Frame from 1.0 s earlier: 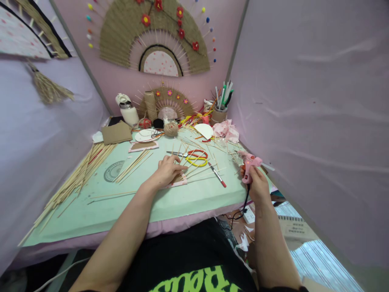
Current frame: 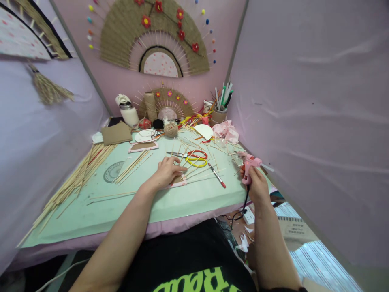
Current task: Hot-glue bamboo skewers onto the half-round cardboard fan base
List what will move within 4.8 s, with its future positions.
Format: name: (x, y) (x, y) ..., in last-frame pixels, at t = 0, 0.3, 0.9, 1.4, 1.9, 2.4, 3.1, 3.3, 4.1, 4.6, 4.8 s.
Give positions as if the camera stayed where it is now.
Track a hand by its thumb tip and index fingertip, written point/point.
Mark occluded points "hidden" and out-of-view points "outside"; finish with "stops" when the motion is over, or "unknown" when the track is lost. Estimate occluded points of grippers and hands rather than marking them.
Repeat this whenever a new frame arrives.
left hand: (180, 171)/(187, 171) (181, 171)/(187, 170) (182, 171)/(189, 169) (188, 164)/(195, 163) (191, 164)/(198, 163) (190, 164)/(198, 163) (188, 164)/(198, 163) (187, 165)/(198, 163) (187, 165)/(198, 163) (190, 164)/(198, 163) (195, 167)/(198, 167)

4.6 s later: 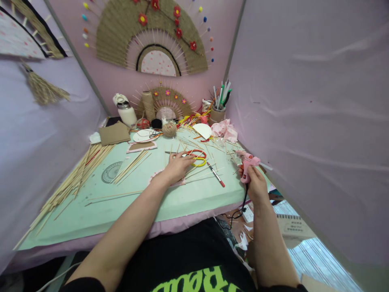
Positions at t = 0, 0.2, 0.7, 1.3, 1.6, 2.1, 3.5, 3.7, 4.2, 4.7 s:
pink hot glue gun: (248, 165) (248, 165) (248, 165) (248, 164) (248, 165) (247, 164) (248, 164) (249, 164) (251, 164) (194, 166)
short bamboo skewer: hidden hidden hidden hidden hidden hidden hidden hidden (157, 134) (145, 141)
left hand: (189, 163)/(197, 162) (193, 166)/(197, 167) (194, 167)/(198, 166) (151, 149)/(155, 147) (149, 152)/(153, 150) (150, 153)/(154, 150) (168, 154)/(166, 152) (168, 155)/(167, 154) (157, 144)/(157, 150) (148, 145)/(149, 152)
right hand: (247, 164)/(244, 165) (247, 164)/(244, 166) (247, 164)/(244, 166) (247, 164)/(243, 166) (247, 165)/(243, 166) (246, 165)/(242, 166) (247, 165)/(244, 166) (247, 165)/(243, 166) (248, 164)/(245, 165) (194, 171)/(194, 177)

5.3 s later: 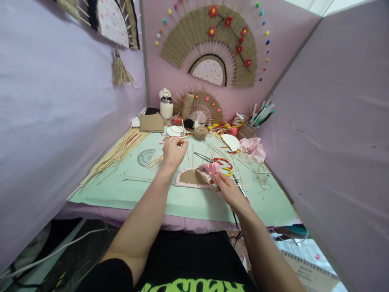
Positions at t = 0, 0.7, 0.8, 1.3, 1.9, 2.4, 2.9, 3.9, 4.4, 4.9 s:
pink hot glue gun: (213, 170) (211, 169) (211, 169) (211, 171) (210, 172) (226, 174) (286, 184) (272, 184) stops
short bamboo skewer: (184, 138) (184, 137) (184, 137) (184, 137) (184, 137) (186, 140) (195, 159) hidden hidden hidden
left hand: (185, 141)/(185, 147) (185, 142)/(185, 147) (185, 142)/(185, 147) (185, 142)/(185, 147) (185, 142)/(185, 148) (186, 144)/(186, 149) (200, 151)/(198, 154) (198, 154)/(196, 156) stops
right hand: (213, 172)/(211, 182) (211, 170)/(211, 182) (212, 170)/(211, 182) (212, 173)/(210, 182) (212, 175)/(213, 186) (228, 178)/(224, 188) (285, 186)/(275, 190) (271, 187)/(267, 190) stops

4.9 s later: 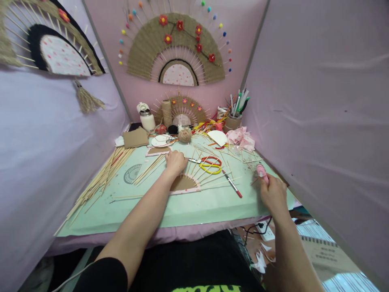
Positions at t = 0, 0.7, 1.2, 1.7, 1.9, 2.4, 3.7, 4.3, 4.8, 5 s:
left hand: (186, 157)/(182, 159) (180, 165)/(184, 163) (183, 170)/(188, 166) (183, 170)/(188, 168) stops

